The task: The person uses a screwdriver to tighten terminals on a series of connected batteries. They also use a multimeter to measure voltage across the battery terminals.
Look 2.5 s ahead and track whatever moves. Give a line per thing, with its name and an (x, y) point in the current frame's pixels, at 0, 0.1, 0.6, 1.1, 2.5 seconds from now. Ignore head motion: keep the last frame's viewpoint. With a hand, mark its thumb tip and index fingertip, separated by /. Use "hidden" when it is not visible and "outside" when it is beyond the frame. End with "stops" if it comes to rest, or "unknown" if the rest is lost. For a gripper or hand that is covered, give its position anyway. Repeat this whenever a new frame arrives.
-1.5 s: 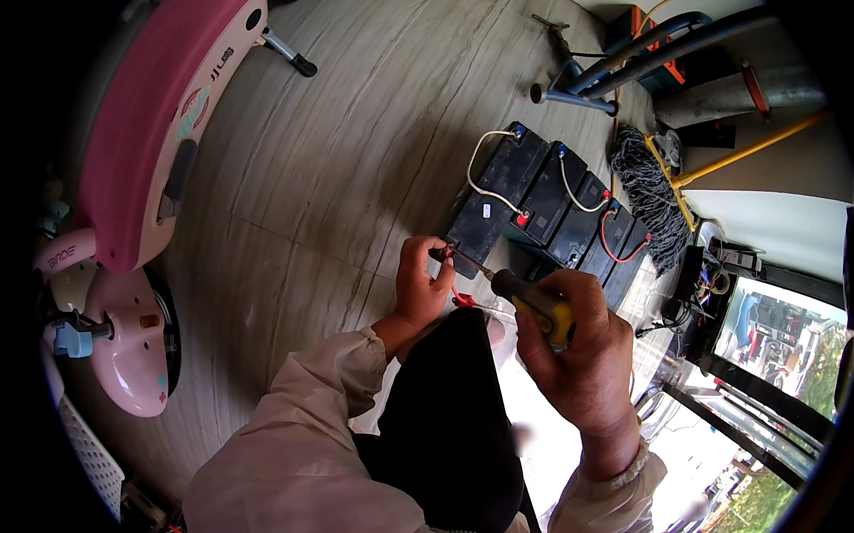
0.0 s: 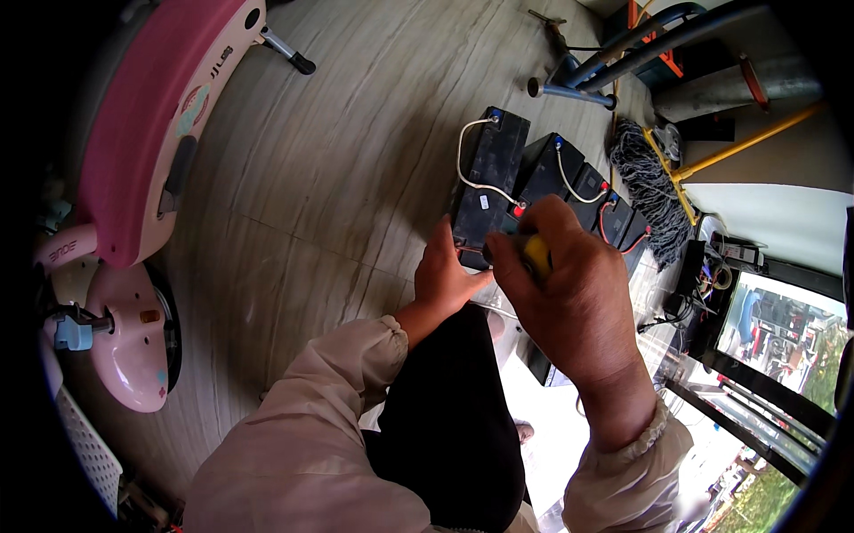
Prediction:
yellow and black screwdriver: (526, 252) (526, 253) (512, 256) (510, 266) (515, 263)
left hand: (489, 270)/(451, 221) (486, 268)/(449, 218) (466, 263)/(440, 223) (453, 252)/(446, 242) (451, 252)/(445, 242)
right hand: (499, 250)/(531, 241) (502, 255)/(525, 242) (498, 275)/(530, 235) (505, 284)/(529, 245) (522, 287)/(537, 247)

